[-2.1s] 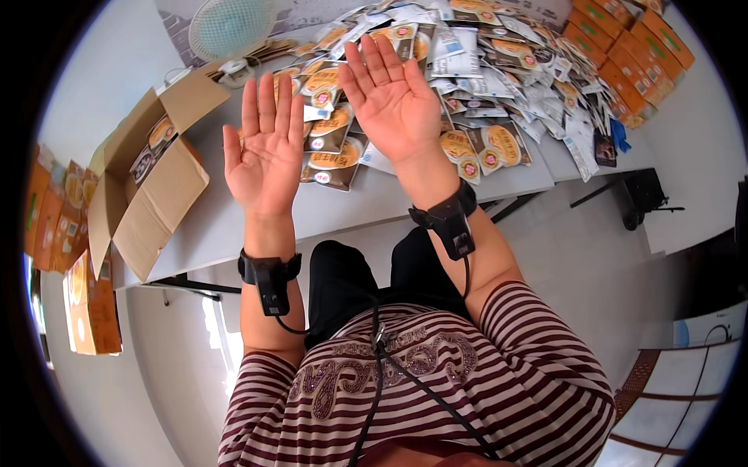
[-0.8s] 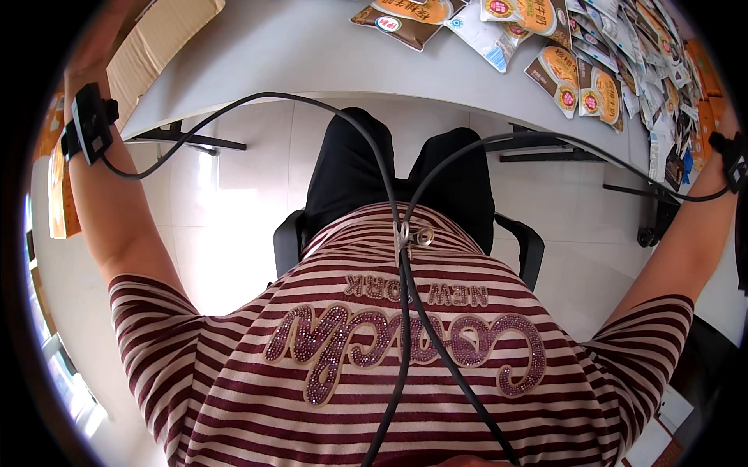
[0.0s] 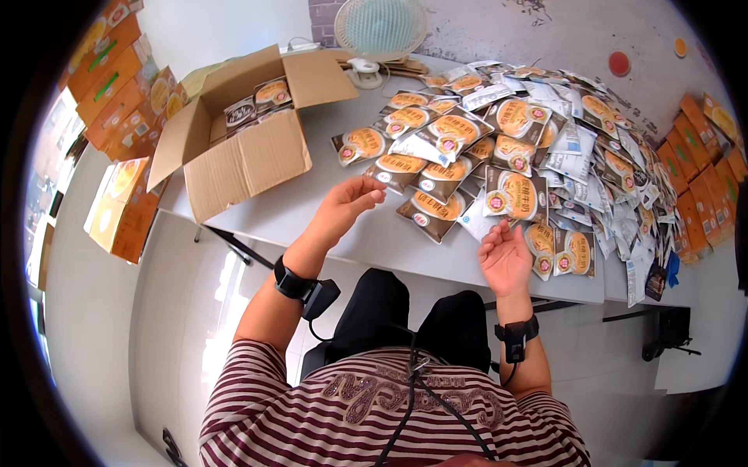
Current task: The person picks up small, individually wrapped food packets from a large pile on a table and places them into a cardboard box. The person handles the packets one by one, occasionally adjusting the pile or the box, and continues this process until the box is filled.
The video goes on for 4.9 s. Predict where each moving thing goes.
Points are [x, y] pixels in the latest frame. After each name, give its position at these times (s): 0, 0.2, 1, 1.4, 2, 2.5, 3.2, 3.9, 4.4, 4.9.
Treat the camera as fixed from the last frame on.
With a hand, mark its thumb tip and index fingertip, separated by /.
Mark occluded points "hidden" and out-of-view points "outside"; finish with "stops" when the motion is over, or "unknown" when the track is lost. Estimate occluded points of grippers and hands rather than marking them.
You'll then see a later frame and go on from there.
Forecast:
brown walnut milk packet: [453, 132] [453, 132] [448, 159] [448, 204] [424, 218] [441, 201] [244, 77] [268, 93] [270, 94] [257, 172]
left hand: [380, 192]/[386, 188] [417, 155]/[416, 145] [446, 160]/[444, 157] [437, 214]/[444, 194] [407, 169]/[424, 174] [445, 216]/[437, 179] [245, 74]/[252, 75] [257, 122]/[260, 124] [254, 100]/[249, 101] [275, 144]/[255, 146]
right hand: [519, 227]/[506, 224] [516, 227]/[503, 224] [508, 228]/[494, 223] [460, 226]/[449, 211] [435, 244]/[436, 218] [453, 233]/[454, 215] [469, 228]/[463, 215] [459, 228]/[451, 216] [456, 225]/[445, 217] [468, 232]/[457, 220]

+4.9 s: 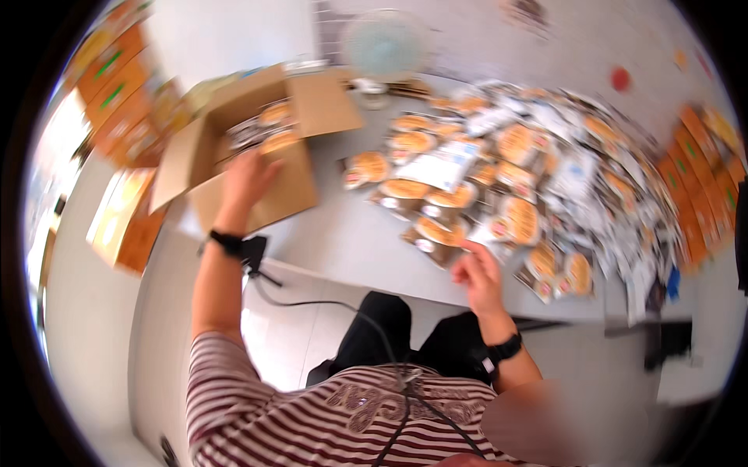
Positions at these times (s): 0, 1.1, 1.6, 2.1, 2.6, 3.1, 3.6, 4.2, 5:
open cardboard box: [255, 146] [251, 183] stops
brown walnut milk packet: [442, 165] [442, 165] [438, 159] [441, 156] [435, 226] [465, 217] [467, 217] [467, 219] [246, 104]
left hand: [279, 165]/[260, 166] [350, 258]/[349, 240] [437, 189]/[450, 164] [439, 160]/[443, 145] [408, 184]/[431, 184] [445, 227]/[453, 212] [447, 237]/[450, 211] [458, 236]/[464, 212] [236, 105]/[241, 99]

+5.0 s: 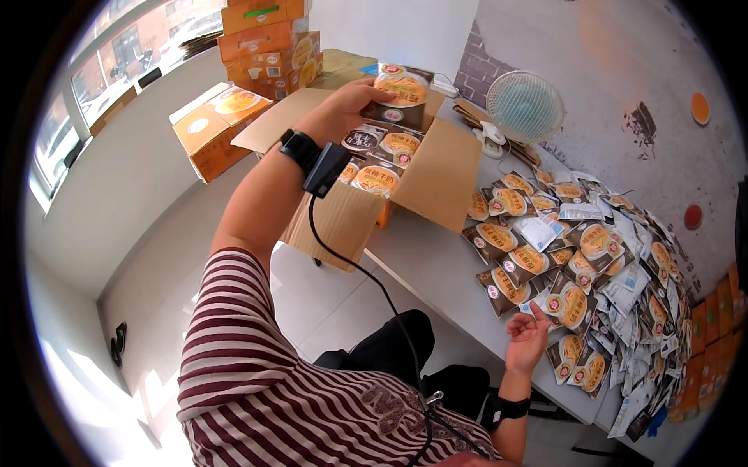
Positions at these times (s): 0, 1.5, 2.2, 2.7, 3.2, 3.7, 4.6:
brown walnut milk packet: [399, 95] [365, 129] stops
brown walnut milk packet: [526, 262] [526, 262] [532, 259] [528, 257] [500, 289] [496, 289] [503, 290]
left hand: [394, 91]/[398, 88] [397, 77]/[406, 72] [522, 281]/[535, 253] [508, 270]/[525, 248] [467, 290]/[499, 277] [465, 294]/[477, 261] [481, 254]/[494, 259]
right hand: [551, 323]/[533, 305] [532, 314]/[523, 303] [533, 314]/[524, 302] [533, 313]/[527, 300] [524, 300]/[508, 304] [512, 308]/[505, 314] [500, 322]/[494, 312]

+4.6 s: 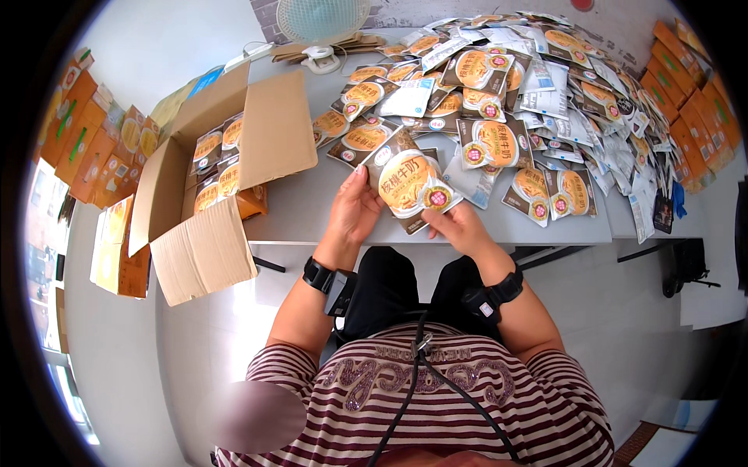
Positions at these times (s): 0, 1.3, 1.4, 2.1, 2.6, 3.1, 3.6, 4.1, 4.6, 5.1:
brown walnut milk packet: [408, 181] [418, 198] [418, 197] [408, 201] [188, 151] [204, 187] [209, 192] [202, 196] stops
brown walnut milk packet: [415, 171] [415, 171] [415, 171] [415, 171] [415, 171] [415, 171] [415, 171] [415, 171] [415, 179] [395, 184]
left hand: [360, 166]/[379, 159] [410, 218]/[410, 182] [412, 222]/[412, 184] [392, 206]/[398, 191] [175, 155]/[183, 144] [196, 191]/[197, 185] [204, 202]/[198, 201] [252, 165]/[254, 137] [383, 188]/[390, 183] [369, 196]/[380, 182]
right hand: [426, 214]/[418, 206] [428, 203]/[422, 190] [430, 201]/[422, 189] [454, 186]/[438, 177] [470, 177]/[446, 172] [471, 177]/[445, 173] [471, 180]/[446, 176] [472, 184]/[457, 178] [455, 184]/[440, 184] [467, 180]/[454, 184]

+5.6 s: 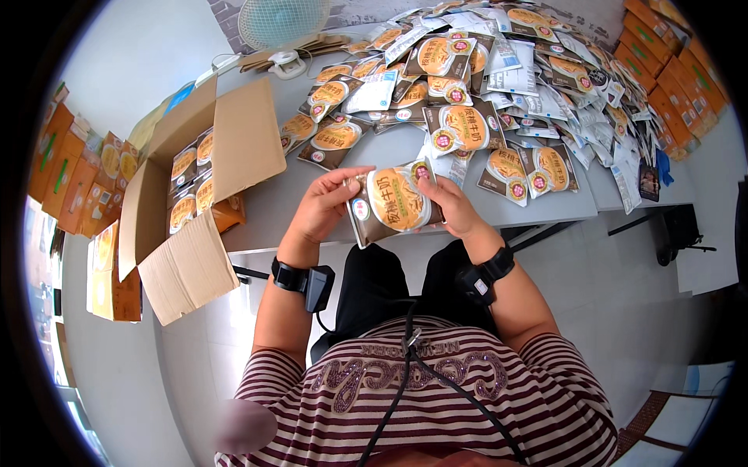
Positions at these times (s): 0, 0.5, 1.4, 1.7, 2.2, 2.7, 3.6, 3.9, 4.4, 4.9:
brown walnut milk packet: [395, 201] [394, 187] [387, 168] [380, 172] [382, 189] [382, 182] [286, 106] [202, 97] [204, 125] [216, 135]
left hand: [353, 181]/[367, 168] [354, 173]/[366, 186] [344, 174]/[367, 169] [381, 196]/[373, 161] [332, 167]/[356, 159] [366, 180]/[369, 167] [278, 116]/[277, 96] [192, 103]/[192, 96] [197, 132]/[197, 130] [206, 144]/[205, 148]
right hand: [426, 173]/[405, 184] [429, 171]/[408, 175] [435, 170]/[411, 180] [412, 193]/[401, 195] [398, 205]/[400, 203] [405, 194]/[399, 192] [420, 184]/[416, 161] [422, 185]/[416, 166] [421, 184]/[415, 166] [418, 185]/[409, 170]

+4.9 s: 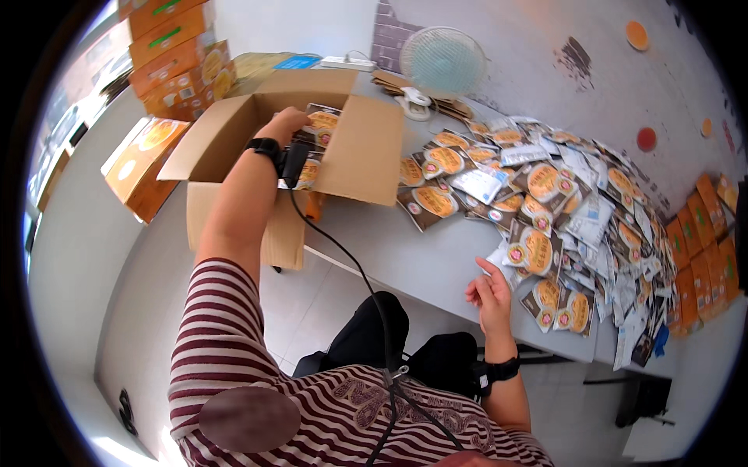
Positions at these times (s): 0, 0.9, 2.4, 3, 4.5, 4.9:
brown walnut milk packet: [533, 251] [533, 251] [467, 273] [454, 281] [468, 275] [470, 273]
left hand: [310, 123]/[306, 125] [497, 234]/[492, 237] [452, 261]/[456, 261] [453, 267]/[457, 265] [455, 269]/[455, 268] [466, 275]/[466, 262]
right hand: [480, 277]/[477, 261] [509, 274]/[492, 289] [490, 274]/[485, 260] [501, 268]/[480, 271] [490, 276]/[478, 267] [489, 276]/[480, 265]

